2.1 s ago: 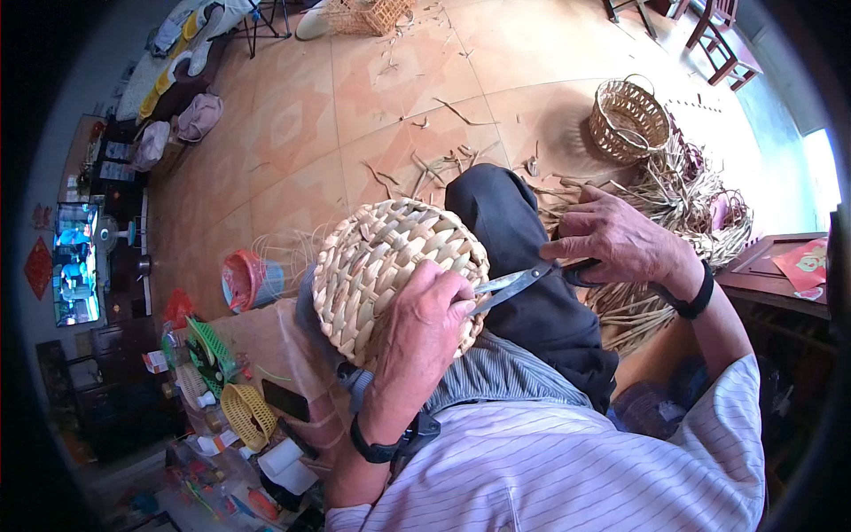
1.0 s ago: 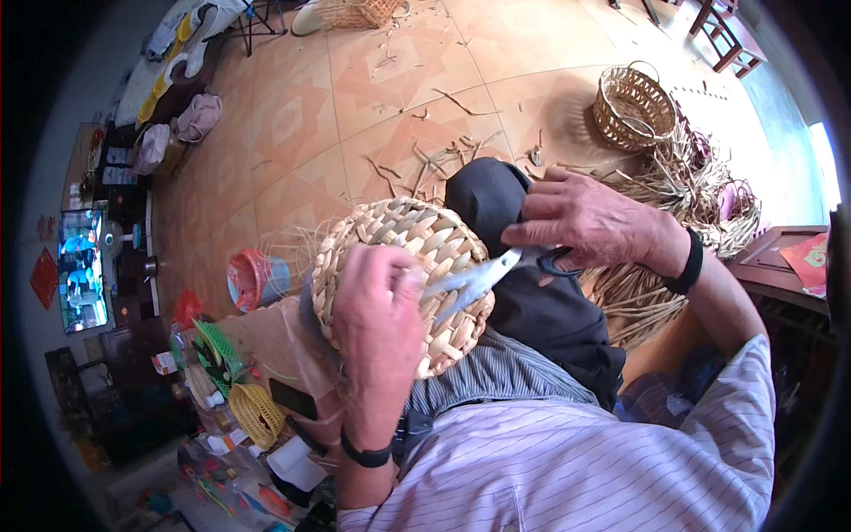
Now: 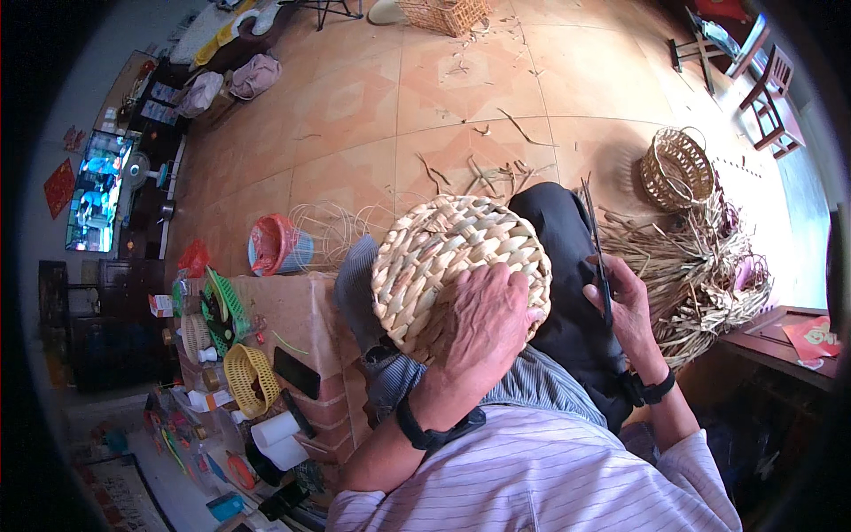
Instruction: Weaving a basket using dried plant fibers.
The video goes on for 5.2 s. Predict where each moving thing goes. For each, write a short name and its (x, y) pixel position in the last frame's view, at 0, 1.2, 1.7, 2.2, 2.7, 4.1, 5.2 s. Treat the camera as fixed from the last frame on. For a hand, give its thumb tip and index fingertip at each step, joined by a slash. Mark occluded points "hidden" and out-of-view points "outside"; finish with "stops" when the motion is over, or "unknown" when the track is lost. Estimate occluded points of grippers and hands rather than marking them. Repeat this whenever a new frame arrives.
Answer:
woven basket with slatted sides: (459, 273) (452, 260) (465, 270) (447, 173) (464, 263) (456, 264) (468, 263)
black-handled scissors: (598, 259) (581, 239) (610, 248) (690, 185) (547, 332) (297, 316) (266, 332)
left hand: (537, 313)/(519, 297) (429, 322)/(379, 266) (458, 333)/(431, 289) (473, 332)/(470, 281) (460, 338)/(470, 311) (299, 317)/(304, 322) (406, 191)/(417, 205)
right hand: (582, 291)/(589, 261) (577, 263)/(578, 234) (608, 263)/(612, 226) (667, 209)/(690, 175) (554, 290)/(562, 269) (577, 275)/(564, 258) (629, 289)/(629, 278)

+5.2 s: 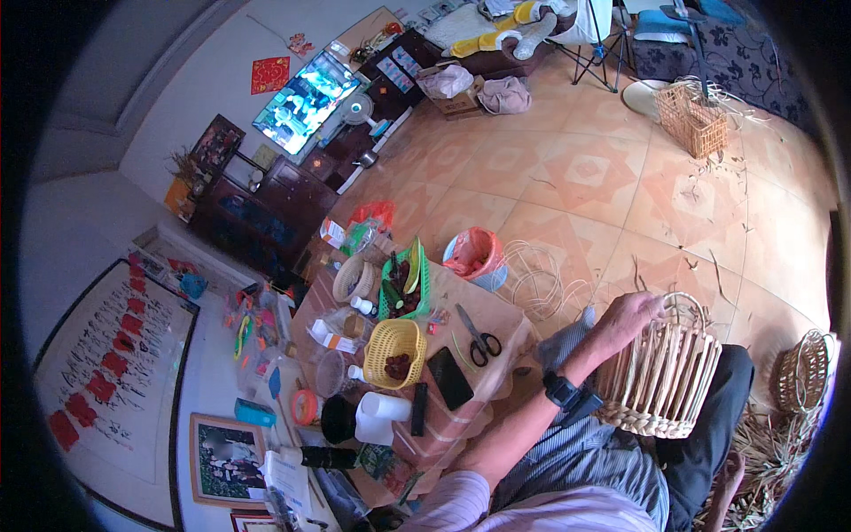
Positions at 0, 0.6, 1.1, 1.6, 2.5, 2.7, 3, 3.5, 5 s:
long dried fiber strand: hidden hidden hidden hidden (680, 523) (691, 522) (702, 507) (729, 471) (675, 457)
left hand: (660, 300)/(654, 313) (659, 347)/(651, 349) (563, 317)/(565, 306) (534, 318)/(543, 314) (517, 305)/(523, 304) (520, 309)/(524, 306) (520, 305)/(527, 306) (526, 310)/(531, 309) (578, 449)/(566, 440)
right hand: (722, 462)/(727, 453) (717, 473)/(723, 465) (698, 509)/(704, 507) outside (671, 524)/(683, 522) (684, 525)/(689, 523) (700, 513)/(709, 504) (722, 488)/(729, 479) (750, 459)/(757, 459)

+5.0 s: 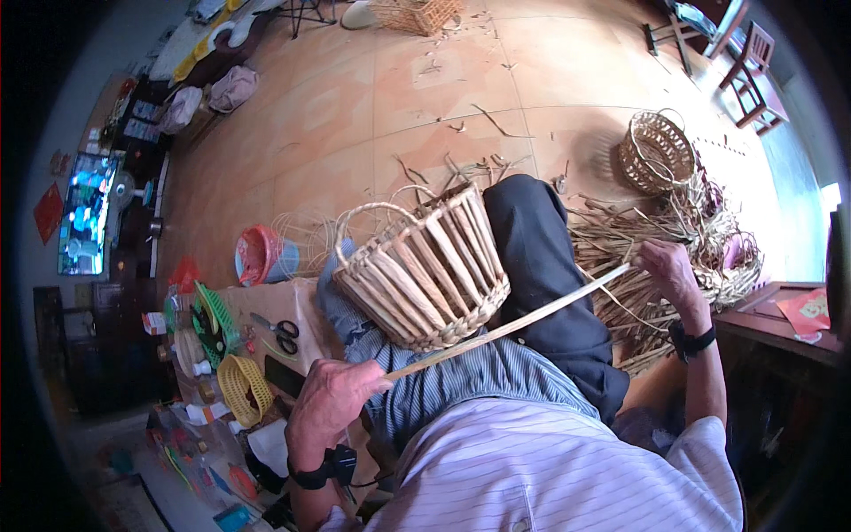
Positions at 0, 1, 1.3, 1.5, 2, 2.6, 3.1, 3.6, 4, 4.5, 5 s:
long dried fiber strand: (519, 323) (549, 338) (551, 337) (547, 341) (472, 349) (474, 345) (492, 382) (496, 353) (492, 332) (499, 329) (491, 304)
left hand: (390, 383)/(370, 383) (462, 390)/(437, 390) (457, 367)/(440, 369) (464, 372)/(449, 378) (425, 368)/(414, 363) (468, 361)/(464, 354) (432, 409)/(420, 411) (420, 399)/(397, 396) (409, 388)/(382, 387) (389, 385)/(370, 385) (359, 346)/(360, 359)
right hand: (636, 264)/(646, 260) (467, 388)/(461, 378) (468, 373)/(470, 360) (477, 374)/(470, 364) (507, 352)/(511, 344) (493, 358)/(507, 352) (558, 371)/(558, 359) (586, 319)/(592, 310) (609, 297)/(608, 288) (618, 273)/(624, 272) (631, 241)/(629, 226)

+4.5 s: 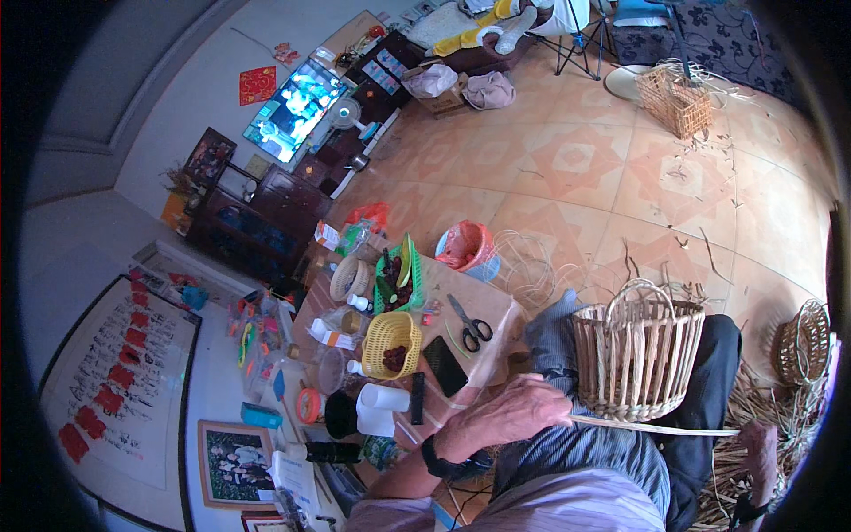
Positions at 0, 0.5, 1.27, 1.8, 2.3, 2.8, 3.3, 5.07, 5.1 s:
long dried fiber strand: (654, 428) (666, 405) (694, 396) (691, 394) (689, 398) (685, 383) (679, 397) (719, 402) (718, 403)
left hand: (566, 425)/(551, 417) (567, 382)/(555, 392) (632, 314)/(634, 297) (601, 301)/(609, 293) (648, 389)/(654, 365) (666, 371)/(665, 359) (656, 367)/(654, 367) (651, 363)/(655, 357) (651, 362)/(655, 357)
right hand: (739, 432)/(742, 434) (762, 410)/(767, 396) (668, 383)/(678, 375) (668, 384)/(679, 370) (661, 387)/(670, 380) (673, 386)/(682, 382) (662, 400)/(669, 384) (666, 366)/(668, 367) (666, 367)/(668, 368)

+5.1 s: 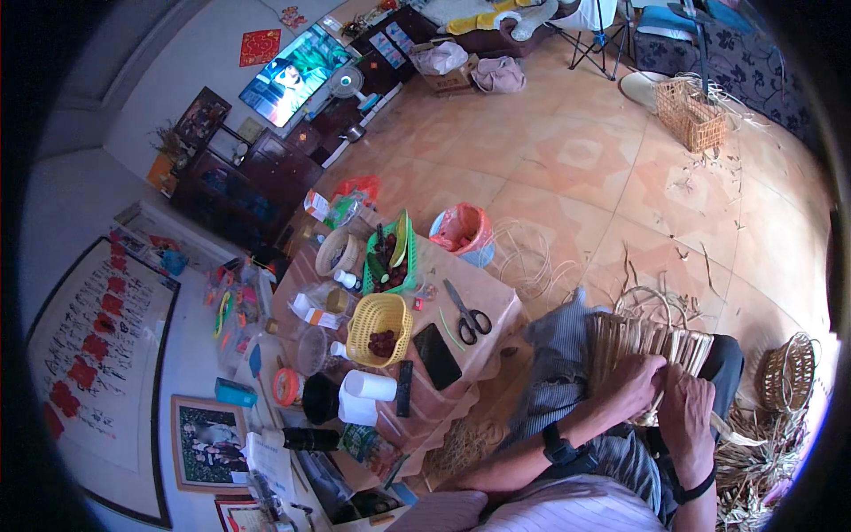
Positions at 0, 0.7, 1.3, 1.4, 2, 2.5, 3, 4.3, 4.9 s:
long dried fiber strand: (715, 423) (681, 392) (716, 410) (721, 407) (641, 380) (651, 372) (655, 389) (673, 412) (670, 403)
left hand: (653, 375)/(657, 370) (652, 377)/(646, 370) (641, 383)/(637, 373) (634, 384)/(630, 370) (552, 360)/(545, 359) (623, 359)/(625, 354) (650, 376)/(647, 367) (646, 388)/(652, 373) (656, 368)/(662, 355)
right hand: (670, 383)/(672, 383) (684, 395)/(697, 402) (671, 388)/(675, 391) (672, 386)/(679, 391) (660, 402)/(667, 402) (660, 373)/(671, 375) (659, 378)/(662, 377) (666, 372)/(665, 377) (667, 377)/(663, 374)

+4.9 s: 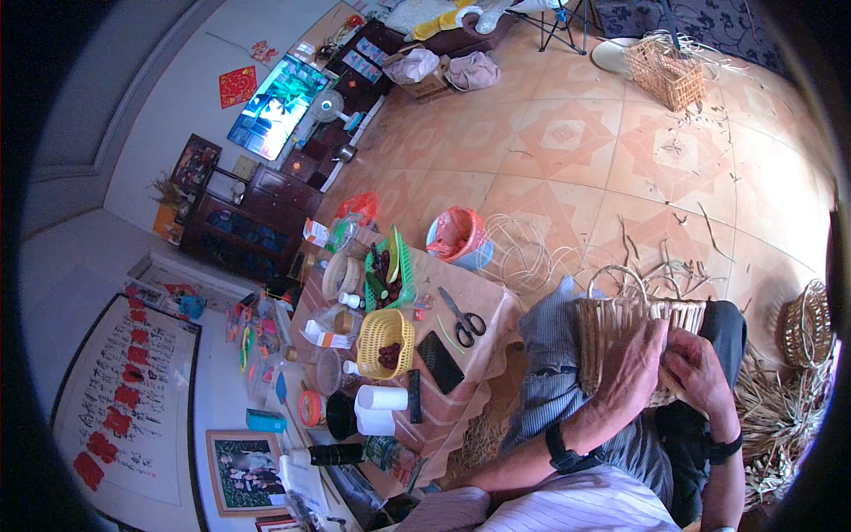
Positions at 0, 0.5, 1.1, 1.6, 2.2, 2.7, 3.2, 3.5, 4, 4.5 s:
long dried fiber strand: (672, 383) (667, 377) (668, 378) (667, 376) (673, 380) (664, 377) (664, 373) (679, 350) stops
left hand: (652, 348)/(657, 334) (651, 339)/(652, 324) (648, 345)/(644, 329) (638, 340)/(638, 334) (638, 360)/(638, 356) (639, 366)/(632, 366) (643, 362)/(646, 355) (645, 362)/(646, 355) (648, 361)/(640, 353) (647, 356)/(646, 351)
right hand: (665, 356)/(660, 353) (665, 352)/(660, 341) (675, 355)/(671, 351) (720, 342)/(720, 341) (713, 343)/(728, 322) (677, 360)/(687, 352) (681, 362)/(692, 353) (662, 378)/(673, 372) (662, 376)/(663, 367) (662, 381)/(661, 367)

